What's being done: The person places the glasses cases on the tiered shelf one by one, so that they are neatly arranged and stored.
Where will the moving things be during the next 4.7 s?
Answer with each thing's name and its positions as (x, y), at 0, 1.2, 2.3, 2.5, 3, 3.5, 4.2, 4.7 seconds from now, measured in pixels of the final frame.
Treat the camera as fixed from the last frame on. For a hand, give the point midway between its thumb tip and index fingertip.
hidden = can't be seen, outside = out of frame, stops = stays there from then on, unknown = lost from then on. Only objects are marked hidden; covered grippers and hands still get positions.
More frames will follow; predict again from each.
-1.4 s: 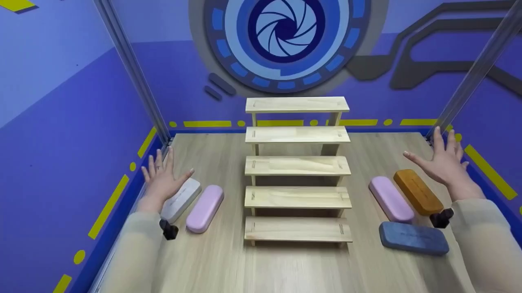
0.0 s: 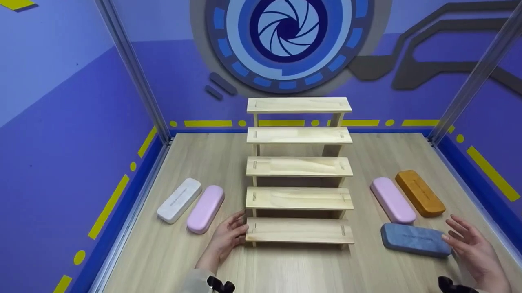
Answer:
blue glasses case: (416, 239) (416, 240) (416, 227) (416, 219) (409, 190) (392, 156) (347, 115) (324, 96)
right hand: (448, 222) (435, 248) (438, 230) (440, 223) (434, 197) (417, 161) (371, 116) (346, 97)

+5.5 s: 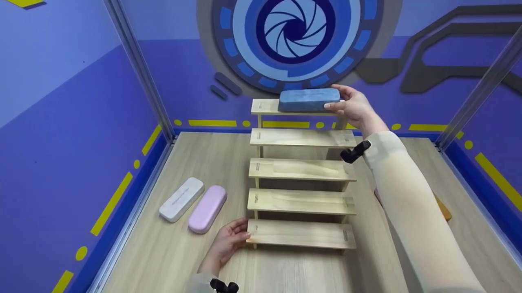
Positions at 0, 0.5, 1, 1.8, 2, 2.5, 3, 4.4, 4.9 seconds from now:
pink glasses case: (378, 197) (378, 197) (378, 197) (378, 197) (378, 197) (378, 197) (378, 197) (378, 197) (403, 207)
right hand: (330, 99) (329, 101) (329, 102) (346, 104) (353, 105) (379, 125) (400, 155) (417, 214) (410, 219)

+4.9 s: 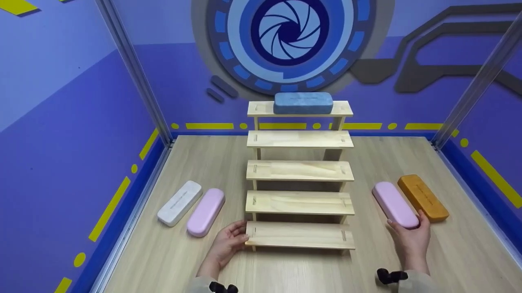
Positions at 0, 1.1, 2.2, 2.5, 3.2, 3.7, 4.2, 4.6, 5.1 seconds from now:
pink glasses case: (396, 205) (398, 209) (411, 188) (413, 182) (403, 158) (380, 146) (352, 136) (326, 134) (306, 132)
right hand: (408, 217) (413, 220) (427, 204) (428, 196) (421, 174) (400, 158) (373, 145) (347, 139) (326, 134)

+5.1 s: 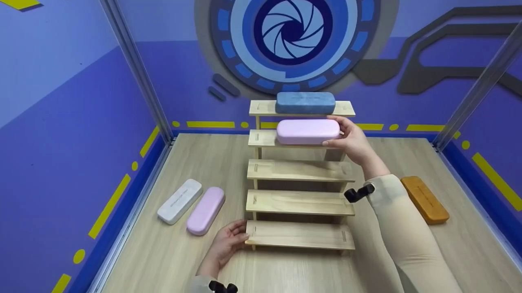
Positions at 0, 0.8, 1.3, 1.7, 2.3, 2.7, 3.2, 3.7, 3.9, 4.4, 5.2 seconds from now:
right hand: (328, 134) (326, 137) (325, 137) (326, 136) (334, 139) (352, 143) (388, 157) (423, 174) (437, 180) (448, 196) (438, 209)

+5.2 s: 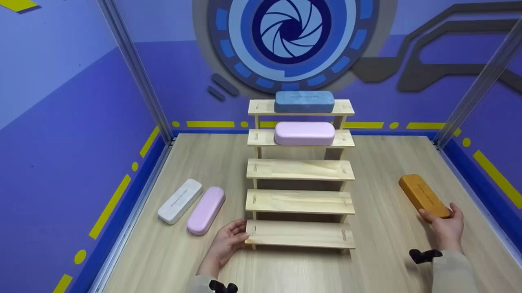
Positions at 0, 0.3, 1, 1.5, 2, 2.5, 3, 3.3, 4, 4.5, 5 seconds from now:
orange glasses case: (424, 197) (424, 196) (427, 197) (431, 199) (435, 196) (431, 181) (419, 169) (409, 166) (363, 161) (330, 161) (311, 163)
right hand: (439, 207) (436, 209) (439, 208) (444, 208) (449, 205) (446, 194) (441, 182) (431, 179) (386, 170) (352, 167) (332, 168)

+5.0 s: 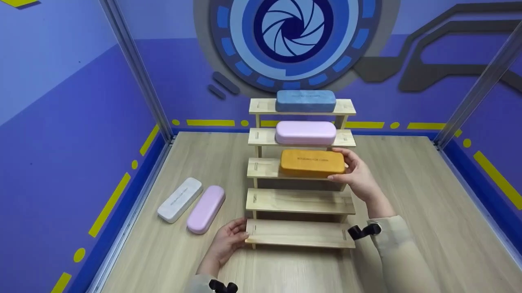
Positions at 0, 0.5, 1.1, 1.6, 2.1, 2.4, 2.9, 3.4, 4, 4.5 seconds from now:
right hand: (333, 167) (328, 167) (326, 168) (326, 168) (334, 170) (349, 175) (370, 197) (365, 214) (350, 229) (348, 232)

